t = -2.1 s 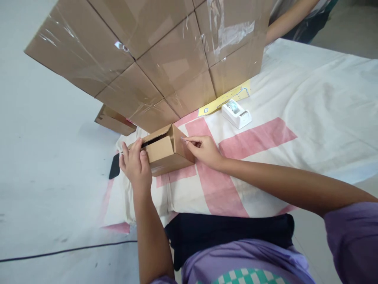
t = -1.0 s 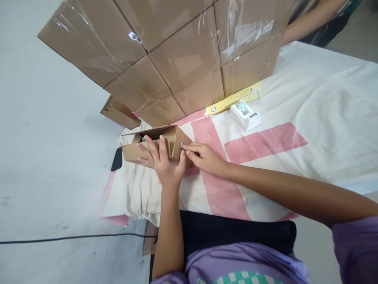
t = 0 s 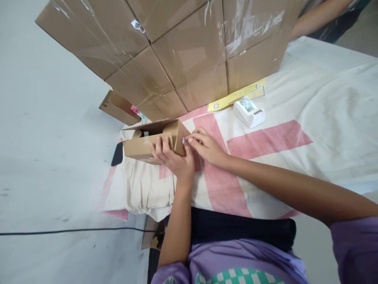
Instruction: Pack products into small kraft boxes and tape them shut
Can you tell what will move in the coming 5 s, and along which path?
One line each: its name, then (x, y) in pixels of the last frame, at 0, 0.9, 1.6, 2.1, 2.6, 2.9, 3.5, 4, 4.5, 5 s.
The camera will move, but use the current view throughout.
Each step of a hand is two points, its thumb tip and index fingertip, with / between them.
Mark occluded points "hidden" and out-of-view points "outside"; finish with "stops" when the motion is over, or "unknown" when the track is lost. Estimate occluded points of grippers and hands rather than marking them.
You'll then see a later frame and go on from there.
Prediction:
small kraft box: (157, 142) (165, 143) stops
small white label sticker: (184, 141) (185, 149) (186, 148) (186, 148) (186, 152) stops
left hand: (186, 143)/(167, 137) (184, 151)/(167, 145) (186, 152)/(168, 146) stops
right hand: (188, 138)/(185, 141) (185, 145)/(190, 138) (188, 144)/(187, 137) (186, 146)/(189, 138) (188, 149)/(192, 138) (189, 150)/(195, 140) stops

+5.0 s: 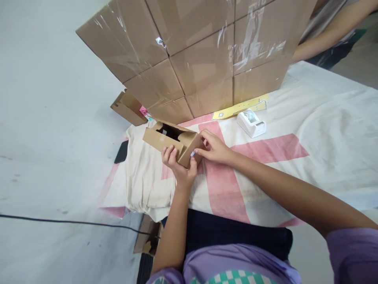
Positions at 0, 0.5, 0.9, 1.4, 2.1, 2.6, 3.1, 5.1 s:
small kraft box: (174, 143) (174, 143) (174, 143) (171, 143) (170, 144) (175, 145) (179, 144) (228, 54)
small white label sticker: (193, 154) (193, 153) (193, 152) (193, 152) hidden hidden hidden (234, 57)
left hand: (192, 157)/(177, 149) (191, 156)/(177, 149) (191, 156)/(178, 149) (192, 154)/(178, 146) (167, 144)/(160, 135) (172, 140)/(176, 137) (176, 141)/(180, 136) unknown
right hand: (195, 150)/(200, 144) (195, 152)/(200, 144) (194, 153)/(200, 144) (193, 151)/(197, 142) (199, 141)/(192, 126) (199, 145)/(196, 135) (199, 147)/(198, 138) (192, 122)/(184, 115)

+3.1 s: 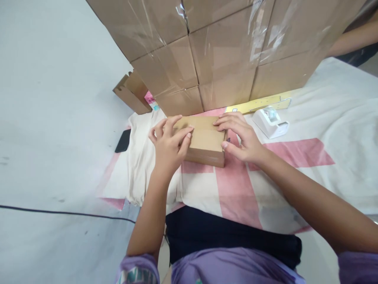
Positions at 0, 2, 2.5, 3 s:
small kraft box: (198, 140) (274, 32) hidden hidden
right hand: (219, 145)/(217, 135) (207, 116)/(199, 106) (143, 107)/(143, 95) (136, 103)/(138, 92)

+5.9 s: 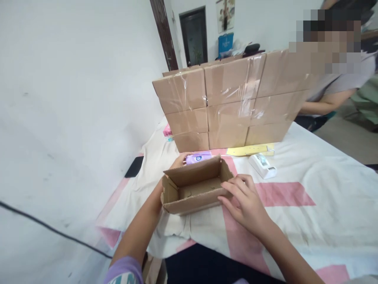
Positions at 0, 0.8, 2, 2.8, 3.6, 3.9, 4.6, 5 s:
small kraft box: (197, 186) (199, 202) (204, 191) (210, 181) stops
purple tissue pack: hidden (198, 180) (212, 187) hidden hidden hidden hidden hidden
small white label sticker: hidden hidden hidden (251, 225) (245, 220) (245, 220) (245, 222) (264, 204)
right hand: (222, 194)/(220, 187) (223, 199)/(220, 193) (233, 196)/(235, 181) (236, 181)/(241, 155) (245, 218)/(242, 217) (245, 217)/(241, 214) (248, 221)/(243, 222) (261, 210)/(258, 205)

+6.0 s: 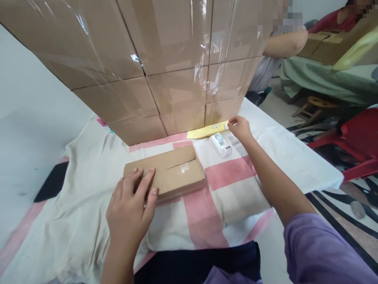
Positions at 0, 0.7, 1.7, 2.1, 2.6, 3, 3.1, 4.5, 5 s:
white tape dispenser: (220, 145) (220, 146) (217, 153) stops
right hand: (227, 125)/(228, 124) (225, 144)/(228, 150) (223, 147)/(226, 154) (223, 147)/(225, 153) (224, 149)/(228, 154) (226, 153)/(229, 155) (227, 154)/(229, 156) (230, 153)/(233, 161) (227, 158)/(229, 162)

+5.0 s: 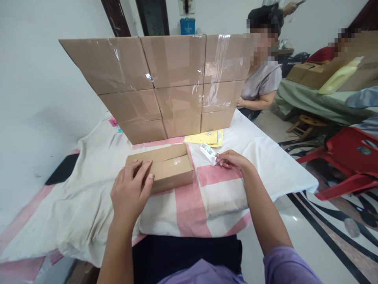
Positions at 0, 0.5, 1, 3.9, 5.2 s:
right hand: (216, 158)/(217, 162) (217, 157)/(218, 159) (217, 159)/(219, 159) (216, 154)/(219, 162) (162, 159)/(170, 143)

